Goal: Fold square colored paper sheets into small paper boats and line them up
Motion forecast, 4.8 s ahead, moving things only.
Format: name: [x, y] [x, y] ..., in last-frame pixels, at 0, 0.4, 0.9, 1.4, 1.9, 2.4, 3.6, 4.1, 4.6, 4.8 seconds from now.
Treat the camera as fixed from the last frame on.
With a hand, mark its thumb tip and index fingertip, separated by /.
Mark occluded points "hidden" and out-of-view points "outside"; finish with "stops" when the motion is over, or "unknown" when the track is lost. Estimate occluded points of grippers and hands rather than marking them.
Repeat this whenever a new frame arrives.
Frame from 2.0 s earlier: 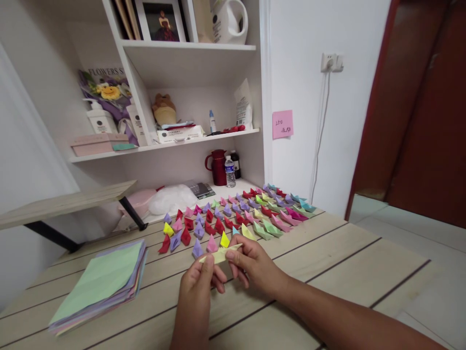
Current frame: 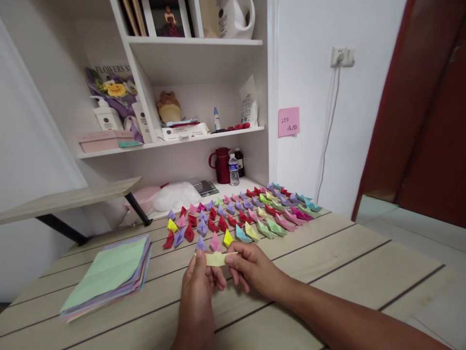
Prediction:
pale yellow paper boat: [216, 259] [216, 260] [220, 244] [218, 251] [221, 255] [217, 260] [227, 257] stops
left hand: [209, 249]/[214, 267] [201, 247]/[216, 269] [198, 244]/[210, 243] [213, 248]/[221, 244] [215, 251]/[220, 246] [225, 256]/[225, 266] [237, 263]/[235, 254] [231, 268]/[231, 255] [234, 260]/[232, 248] [237, 263]/[234, 248]
right hand: [224, 256]/[230, 269] [225, 257]/[232, 272] [231, 245]/[234, 260] [228, 253]/[224, 259] [227, 263]/[221, 256] [220, 272]/[230, 275] [227, 253]/[234, 260] stops

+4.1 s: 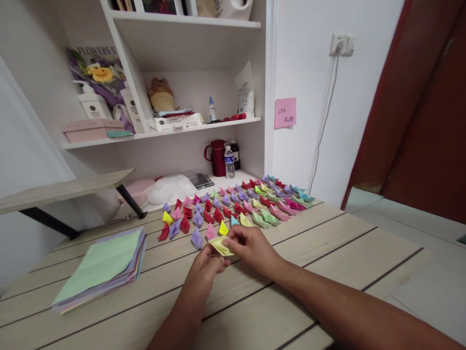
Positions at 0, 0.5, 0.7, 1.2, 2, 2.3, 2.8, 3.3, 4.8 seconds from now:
pale yellow paper boat: [221, 246] [221, 245] [221, 245] [221, 248] [222, 248] [221, 249] [218, 248] [228, 270] [221, 290]
left hand: [225, 257]/[226, 245] [228, 249]/[227, 238] [231, 251]/[228, 238] [228, 252]/[227, 242] [228, 250]/[228, 243] [226, 252]/[226, 243] [225, 249]/[228, 248] [201, 245]/[200, 239] [216, 298]/[220, 309]
right hand: [224, 242]/[231, 248] [224, 241]/[230, 248] [224, 241]/[231, 248] [225, 244]/[229, 249] [225, 245]/[230, 250] [225, 247]/[228, 250] [225, 241]/[224, 240] [232, 265]/[240, 271] [223, 295]/[225, 291]

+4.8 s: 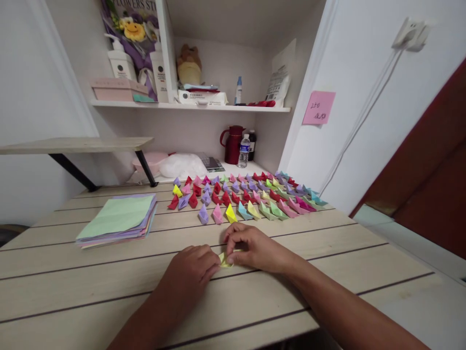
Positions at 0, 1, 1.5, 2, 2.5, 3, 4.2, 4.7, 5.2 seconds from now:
pale yellow paper boat: [224, 260] [227, 263] [226, 262] [216, 247] [216, 251] [187, 223] [190, 213] stops
left hand: [218, 266]/[219, 275] [218, 270]/[221, 271] [217, 271]/[216, 270] [210, 264]/[208, 271] [208, 269]/[209, 277] [183, 238]/[183, 240] [191, 231]/[188, 220] stops
right hand: [225, 264]/[227, 261] [227, 258]/[228, 261] [227, 260]/[226, 261] [232, 235]/[231, 238] [226, 241]/[218, 242] [226, 248]/[223, 252] stops

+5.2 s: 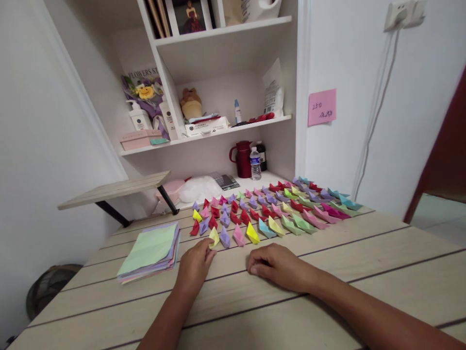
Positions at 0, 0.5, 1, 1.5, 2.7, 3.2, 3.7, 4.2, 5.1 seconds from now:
light green paper sheet: [151, 247] [151, 247] [151, 247] [149, 248] [148, 248] [150, 245] [196, 291] outside outside
left hand: [216, 253]/[212, 244] [216, 252]/[212, 236] [136, 245]/[132, 239] [163, 256]/[159, 246] [163, 251]/[160, 242] [145, 262]/[152, 260] unknown
right hand: [253, 271]/[251, 275] [251, 270]/[253, 276] [247, 270]/[262, 282] [246, 273]/[261, 283] [246, 273]/[260, 282] [247, 270]/[259, 282] [255, 250]/[262, 263] outside/[247, 328] outside/[284, 312]

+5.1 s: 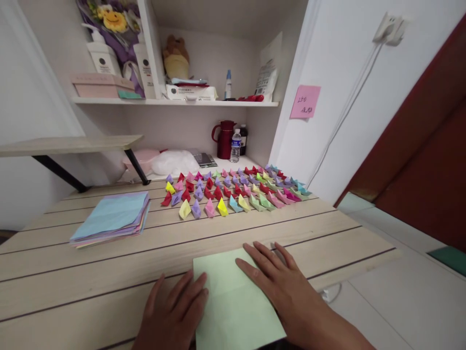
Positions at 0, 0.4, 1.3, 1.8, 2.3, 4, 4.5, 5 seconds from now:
light green paper sheet: [233, 299] [231, 293] [226, 270] [226, 290] [222, 284] [226, 296] [260, 319] [241, 293]
left hand: [178, 321]/[208, 295] [217, 349]/[209, 297] [221, 305]/[230, 284] unknown
right hand: [275, 311]/[238, 266] [266, 306]/[247, 282] [247, 274]/[238, 239] [252, 340]/[230, 287] [241, 284]/[243, 280] [266, 306]/[251, 294] [261, 291]/[268, 293] [208, 286]/[207, 283]

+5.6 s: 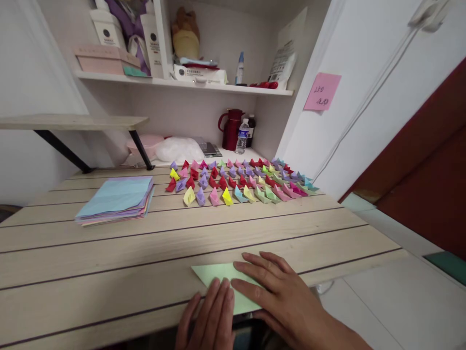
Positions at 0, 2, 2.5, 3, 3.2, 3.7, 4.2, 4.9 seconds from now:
light green paper sheet: [229, 282] [223, 262] [226, 278] [202, 265] [220, 253] [223, 260] stops
left hand: [221, 317]/[233, 292] [219, 296]/[230, 272] [211, 306]/[232, 294] [194, 264]/[191, 266] [211, 245]/[214, 244] [216, 243]/[220, 239] [215, 243]/[223, 240] [215, 243]/[224, 241]
right hand: [258, 311]/[233, 284] [246, 301]/[239, 260] [257, 296]/[245, 283] [276, 242]/[257, 244] [249, 234]/[233, 227] [241, 248]/[224, 233] [239, 260]/[224, 227] [234, 270]/[225, 232]

